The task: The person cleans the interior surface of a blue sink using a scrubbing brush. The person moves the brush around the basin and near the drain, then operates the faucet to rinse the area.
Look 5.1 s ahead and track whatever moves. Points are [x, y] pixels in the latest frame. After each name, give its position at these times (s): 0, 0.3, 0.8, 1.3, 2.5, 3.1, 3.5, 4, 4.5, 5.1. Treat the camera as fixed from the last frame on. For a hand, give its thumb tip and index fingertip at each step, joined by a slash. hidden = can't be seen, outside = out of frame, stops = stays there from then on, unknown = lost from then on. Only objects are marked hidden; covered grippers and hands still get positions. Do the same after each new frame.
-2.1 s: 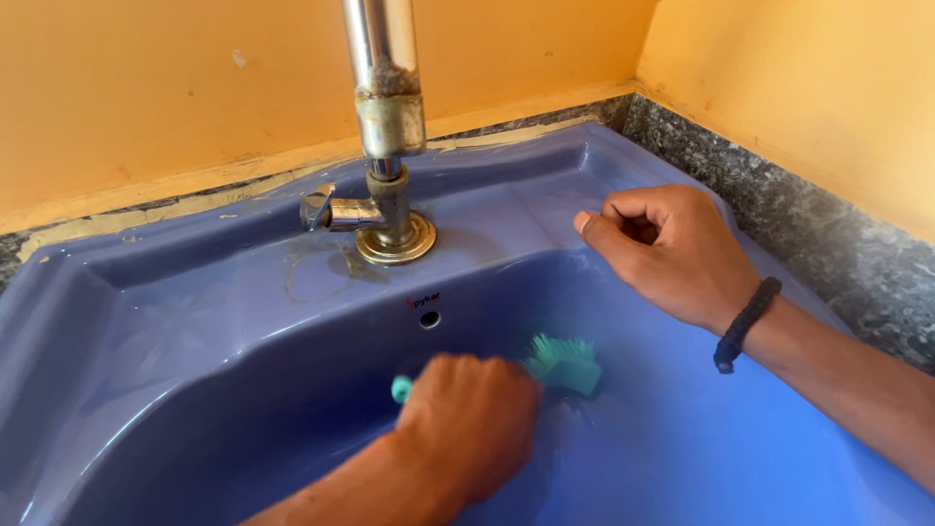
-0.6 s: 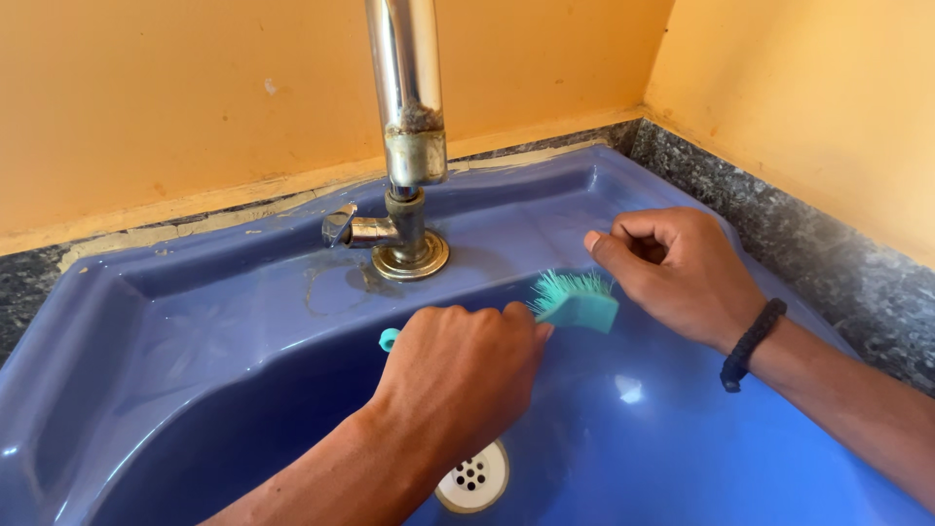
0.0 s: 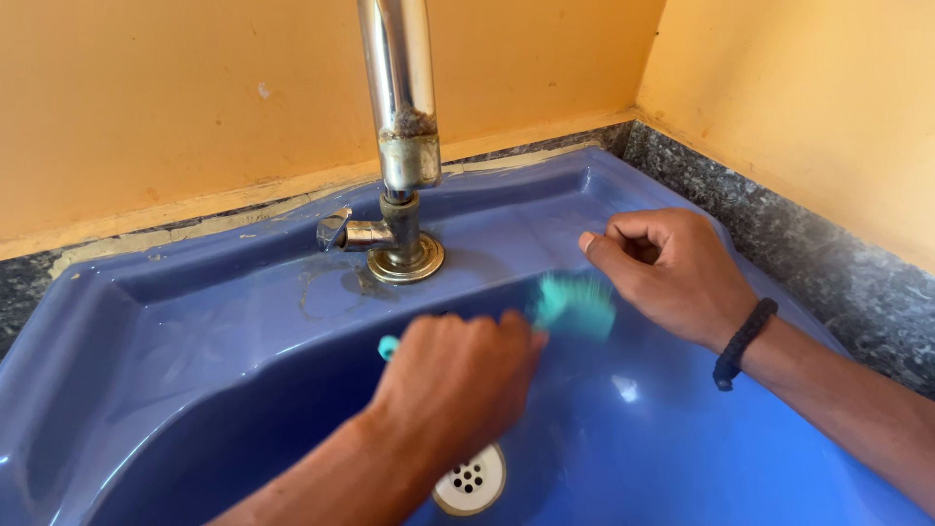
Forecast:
teal scrubbing brush: [551, 314] [519, 391] [526, 390] [546, 332] [552, 329] [556, 334] [557, 307] [562, 310] [559, 303] [562, 318]
left hand: [535, 346]/[495, 365] [481, 428]/[472, 431] [486, 424]/[472, 432] [528, 365]/[496, 386] [541, 353]/[503, 373] [532, 368]/[513, 380] [535, 337]/[504, 361] [541, 345]/[501, 371] [542, 332]/[505, 358] [535, 354]/[503, 375]
right hand: [588, 242]/[644, 288] [588, 243]/[648, 285] [588, 242]/[649, 286] [589, 242]/[646, 286] [589, 239]/[647, 281] [591, 240]/[650, 282] [594, 236]/[648, 282] [603, 226]/[647, 273] [598, 228]/[641, 276] [592, 240]/[650, 282]

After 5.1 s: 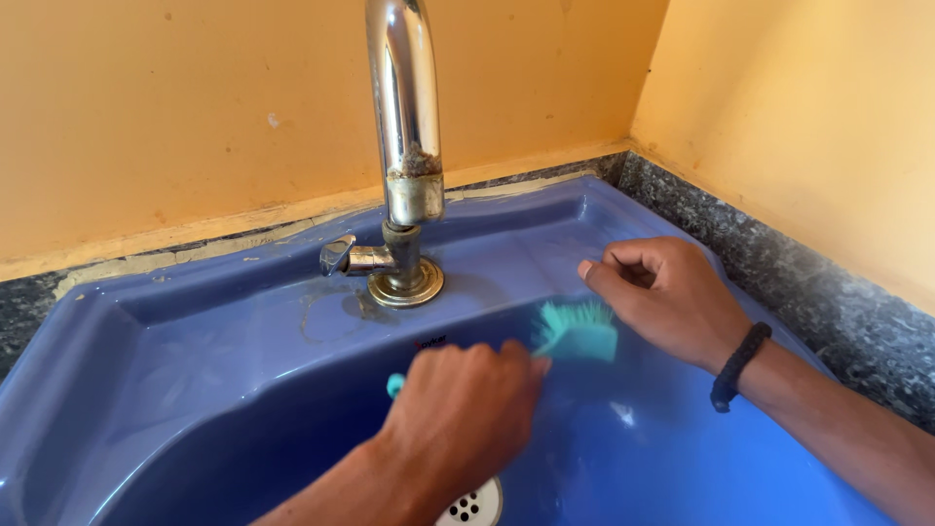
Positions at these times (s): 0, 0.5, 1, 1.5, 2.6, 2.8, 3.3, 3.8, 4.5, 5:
teal scrubbing brush: [557, 343] [546, 380] [551, 426] [557, 394] [537, 401] [548, 325] [547, 314] [554, 322] [529, 399] outside
left hand: [530, 380]/[498, 401] [526, 419]/[502, 436] [554, 454]/[520, 463] [556, 418]/[518, 419] [528, 427]/[488, 442] [527, 355]/[482, 372] [536, 339]/[501, 361] [526, 300]/[499, 347] [536, 316]/[495, 363] [538, 351]/[483, 379]
right hand: [586, 268]/[642, 310] [587, 267]/[644, 305] [586, 269]/[644, 305] [590, 268]/[644, 307] [590, 271]/[645, 310] [589, 270]/[645, 311] [573, 306]/[593, 309] [550, 383]/[538, 351] [543, 421]/[540, 385] outside

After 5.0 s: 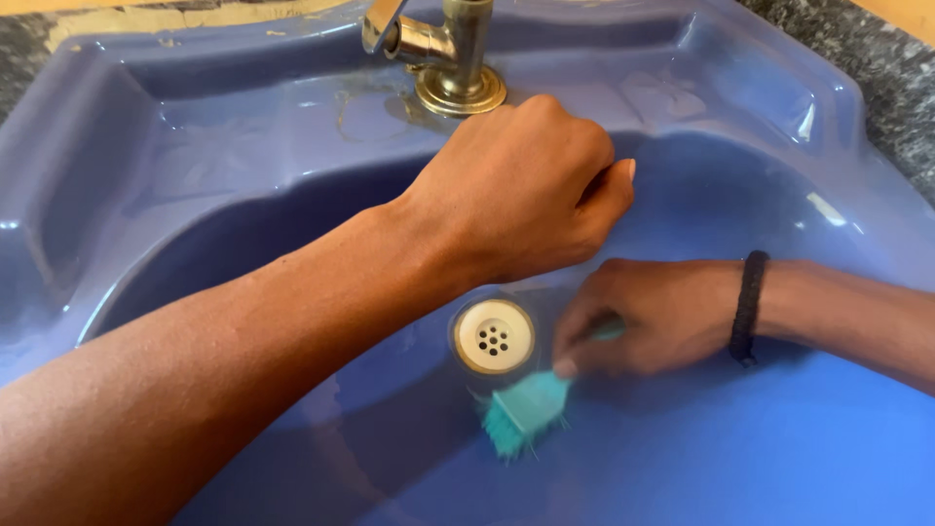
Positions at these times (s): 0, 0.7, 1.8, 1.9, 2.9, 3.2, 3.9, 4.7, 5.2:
teal scrubbing brush: [554, 383] [495, 374] [478, 400] [477, 395] [463, 402] [484, 414] [465, 417] [501, 328] [489, 332]
left hand: [617, 172]/[546, 207] [626, 221]/[576, 227] [579, 222]/[526, 244] [580, 223]/[530, 245] [574, 269]/[548, 274] [575, 276]/[546, 276] [566, 243]/[535, 250] [617, 213]/[571, 221] [611, 251]/[577, 253]
right hand: [563, 374]/[560, 376] [486, 364]/[480, 357] [486, 393]/[484, 384] [484, 389]/[487, 379] [472, 391]/[491, 394] [470, 445]/[459, 444] [470, 409]/[495, 421] [512, 325]/[519, 310] [491, 314]/[473, 293]

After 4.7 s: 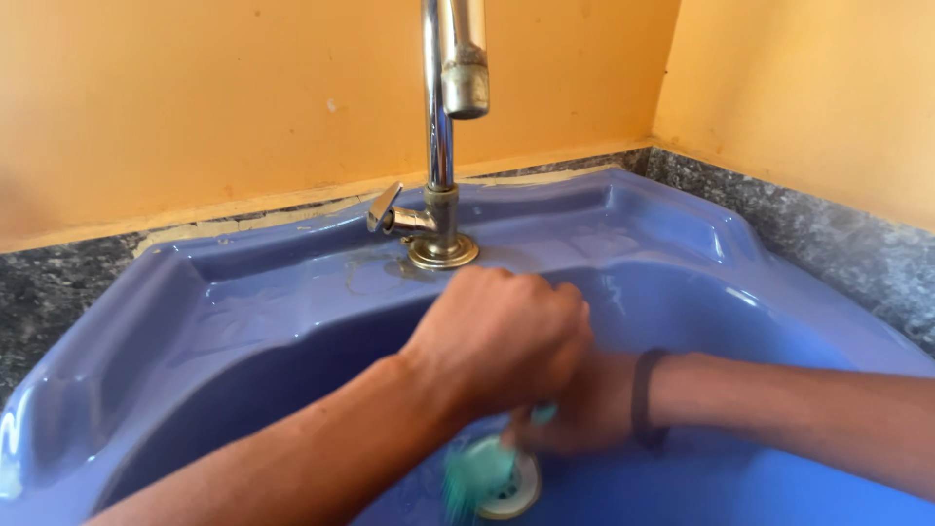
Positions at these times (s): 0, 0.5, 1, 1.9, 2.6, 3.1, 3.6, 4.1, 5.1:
teal scrubbing brush: [503, 449] [489, 452] [497, 442] [520, 444] [480, 479] [467, 522] [488, 499] [484, 522] [447, 455]
left hand: [578, 322]/[543, 332] [581, 355]/[553, 360] [566, 348]/[543, 355] [568, 346]/[541, 353] [565, 333]/[537, 340] [574, 334]/[536, 346] [581, 322]/[534, 346] [572, 324]/[524, 349] [574, 314]/[533, 344]
right hand: [512, 443]/[519, 429] [487, 431]/[472, 414] [496, 417]/[485, 413] [521, 443]/[513, 408] [504, 486]/[508, 461] [489, 517]/[496, 522] outside outside [456, 469]/[444, 422]

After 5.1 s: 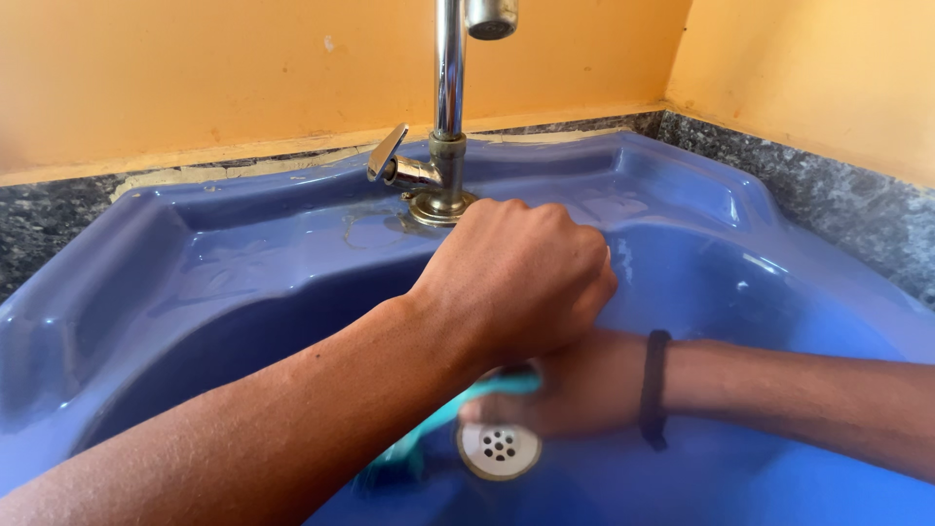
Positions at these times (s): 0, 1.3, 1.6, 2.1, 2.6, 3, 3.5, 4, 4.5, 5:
teal scrubbing brush: [450, 409] [534, 497] [516, 500] [537, 500] [532, 478] [540, 403] [543, 396] [545, 402] [544, 416] [637, 495]
left hand: [591, 264]/[545, 295] [581, 281]/[538, 301] [588, 279]/[544, 294] [586, 278]/[552, 283] [582, 275]/[550, 281] [585, 274]/[553, 279] [587, 277]/[556, 276] [574, 283]/[546, 291] [579, 288]/[550, 294] [592, 282]/[560, 284]
right hand: [461, 422]/[447, 376] [523, 480]/[577, 491] [512, 476]/[577, 496] [533, 474]/[592, 487] [523, 458]/[561, 456] [564, 378]/[583, 379] [544, 369]/[552, 348] [531, 387]/[529, 346] [548, 405]/[582, 377] [628, 487]/[669, 449]

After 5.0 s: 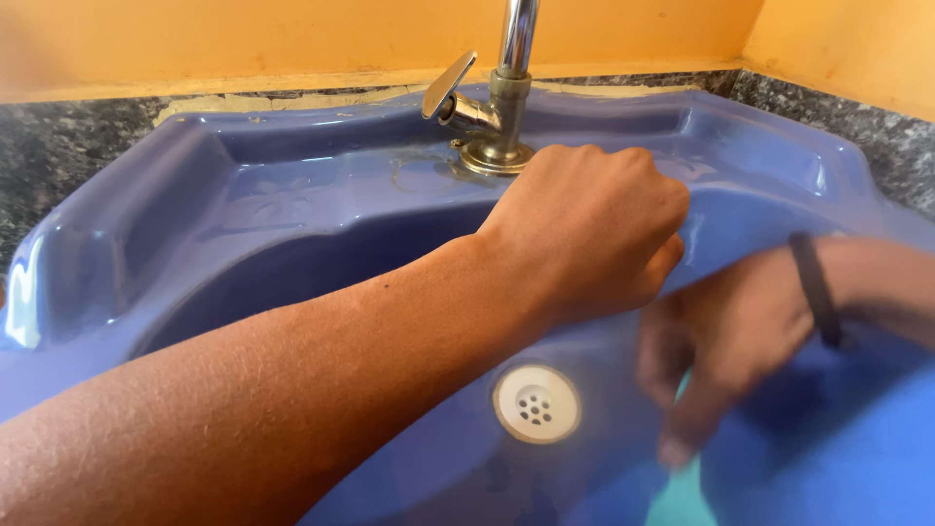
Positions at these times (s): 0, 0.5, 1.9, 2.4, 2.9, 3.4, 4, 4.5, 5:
teal scrubbing brush: [684, 470] [729, 511] [604, 494] [574, 464] [572, 485] [566, 461] [554, 455] [548, 403] [569, 358]
right hand: [677, 461]/[722, 426] [715, 505]/[740, 462] [610, 489]/[642, 447] [580, 454]/[584, 435] [596, 443]/[632, 425] [568, 452]/[589, 441] [569, 419]/[577, 409] [568, 370]/[578, 351] [581, 332]/[567, 305]

